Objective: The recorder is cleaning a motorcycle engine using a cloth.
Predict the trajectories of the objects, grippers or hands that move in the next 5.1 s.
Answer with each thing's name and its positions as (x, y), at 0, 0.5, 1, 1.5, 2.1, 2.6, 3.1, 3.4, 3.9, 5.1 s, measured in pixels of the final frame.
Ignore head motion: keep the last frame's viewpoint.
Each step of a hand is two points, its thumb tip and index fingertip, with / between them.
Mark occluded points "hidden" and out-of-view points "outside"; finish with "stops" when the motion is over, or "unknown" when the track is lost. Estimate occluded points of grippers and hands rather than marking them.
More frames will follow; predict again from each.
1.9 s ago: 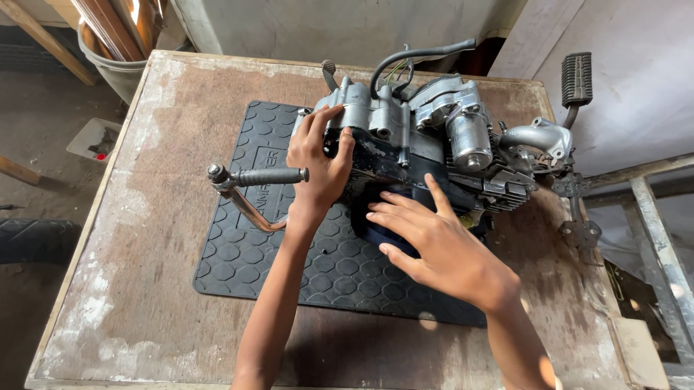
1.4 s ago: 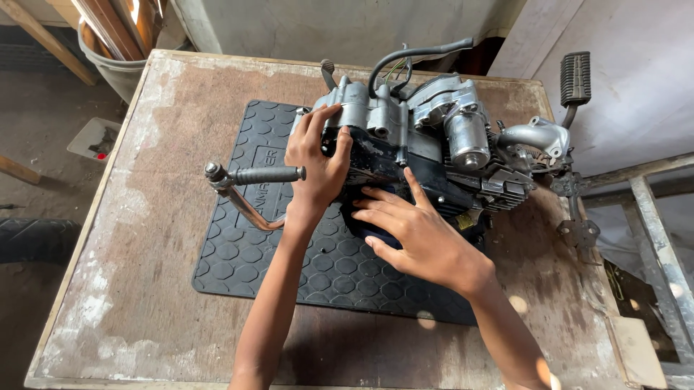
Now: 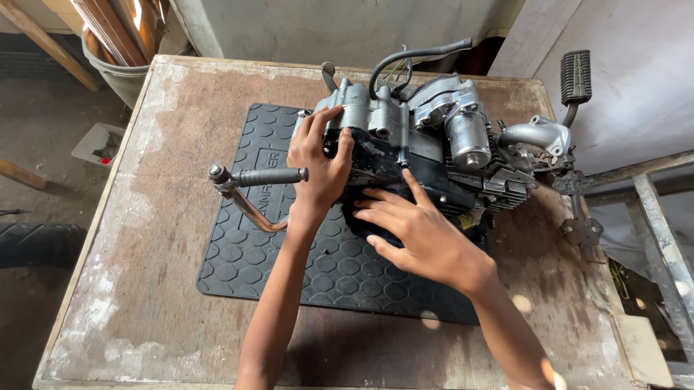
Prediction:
dark blue cloth: (367, 225) (375, 228) (381, 226) (364, 225) (363, 225) (369, 225) (377, 227) (357, 223) (359, 226) (377, 222)
right hand: (373, 240)/(360, 214) (381, 236)/(368, 209) (393, 235)/(378, 205) (371, 245)/(357, 218) (370, 242)/(355, 217) (379, 241)/(363, 210) (384, 229)/(371, 209) (362, 229)/(354, 220) (360, 226)/(357, 215) (395, 214)/(391, 199)

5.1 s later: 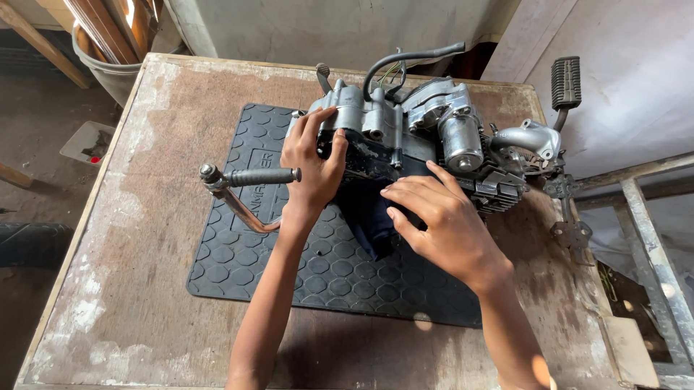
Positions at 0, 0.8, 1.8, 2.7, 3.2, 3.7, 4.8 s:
dark blue cloth: (371, 219) (358, 267) (406, 220) (411, 194) (403, 199) (401, 200) (413, 200)
left hand: (341, 131)/(337, 110) (361, 253)/(367, 245) (379, 208)/(394, 212) (424, 228)/(423, 198) (406, 225)/(403, 202) (391, 232)/(397, 200) (401, 238)/(420, 207)
right hand: (389, 211)/(385, 196) (426, 152)/(423, 150) (432, 150)/(428, 151) stops

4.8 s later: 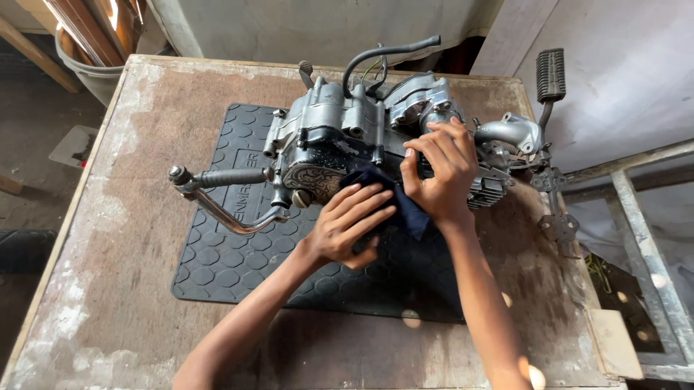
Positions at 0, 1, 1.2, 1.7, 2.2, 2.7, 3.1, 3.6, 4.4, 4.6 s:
dark blue cloth: (390, 199) (377, 201) (390, 198) (372, 203) (380, 198) (391, 196) (373, 202) (387, 198) (379, 199) (372, 201)
left hand: (379, 239)/(397, 207) (376, 246)/(380, 204) (382, 240)/(398, 203) (381, 237)/(373, 201) (371, 234)/(383, 203) (378, 236)/(400, 208) (365, 239)/(375, 206) (368, 236)/(389, 205) (364, 237)/(378, 201) (361, 236)/(370, 200)

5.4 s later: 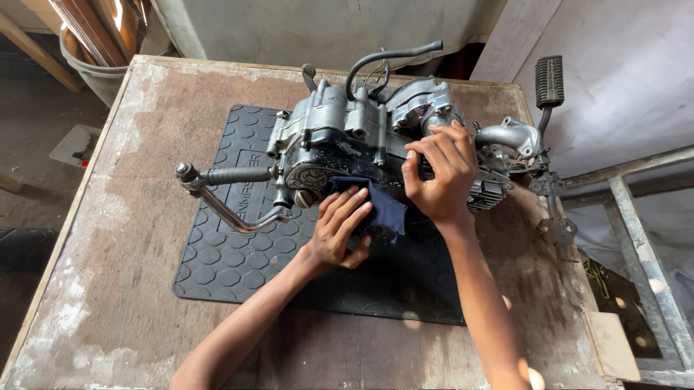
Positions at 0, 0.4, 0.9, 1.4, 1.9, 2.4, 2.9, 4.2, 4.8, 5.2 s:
dark blue cloth: (373, 204) (386, 200) (384, 201) (373, 206) (392, 196) (372, 205) (393, 196) (378, 203) (371, 204) (396, 201)
left hand: (370, 238)/(372, 202) (375, 240)/(389, 203) (382, 245)/(384, 200) (376, 240)/(370, 209) (380, 241)/(393, 201) (377, 239)/(368, 207) (382, 235)/(397, 200) (375, 243)/(381, 211) (371, 238)/(370, 206) (387, 252)/(399, 218)

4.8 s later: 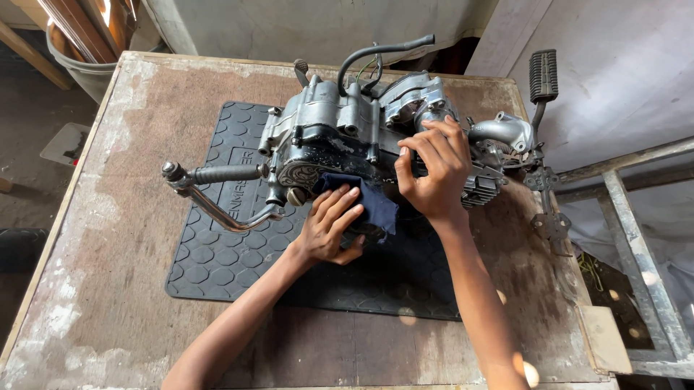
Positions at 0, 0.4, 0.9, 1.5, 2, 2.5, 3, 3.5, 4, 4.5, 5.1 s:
dark blue cloth: (364, 200) (388, 197) (365, 204) (365, 200) (382, 188) (377, 184) (363, 207) (378, 189) (377, 195) (364, 204) (376, 189)
left hand: (364, 235)/(364, 203) (380, 249)/(392, 215) (362, 238)/(363, 206) (357, 234)/(365, 201) (376, 235)/(390, 196) (389, 234)/(395, 194) (360, 252)/(368, 211) (381, 231)/(393, 200) (368, 233)/(382, 196) (361, 244)/(370, 207) (375, 232)/(389, 195)
right hand: (403, 145)/(399, 147) (404, 146)/(401, 147) (404, 145)/(400, 147) (404, 148)/(399, 148) (404, 150)/(401, 154) stops

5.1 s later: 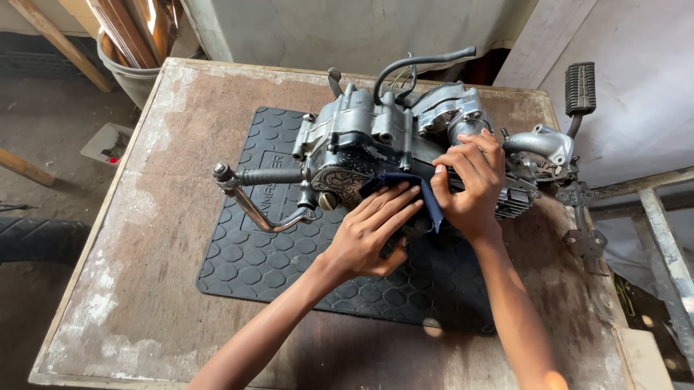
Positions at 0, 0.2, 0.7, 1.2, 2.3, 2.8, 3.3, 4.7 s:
dark blue cloth: (408, 194) (396, 206) (410, 193) (386, 211) (413, 194) (394, 207) (410, 202) (411, 194)
left hand: (405, 237)/(422, 201) (389, 248)/(405, 212) (412, 239)/(427, 206) (382, 252)/(393, 219) (412, 241)/(428, 209) (386, 252)/(399, 210) (400, 250)/(421, 215) (404, 238)/(423, 208)

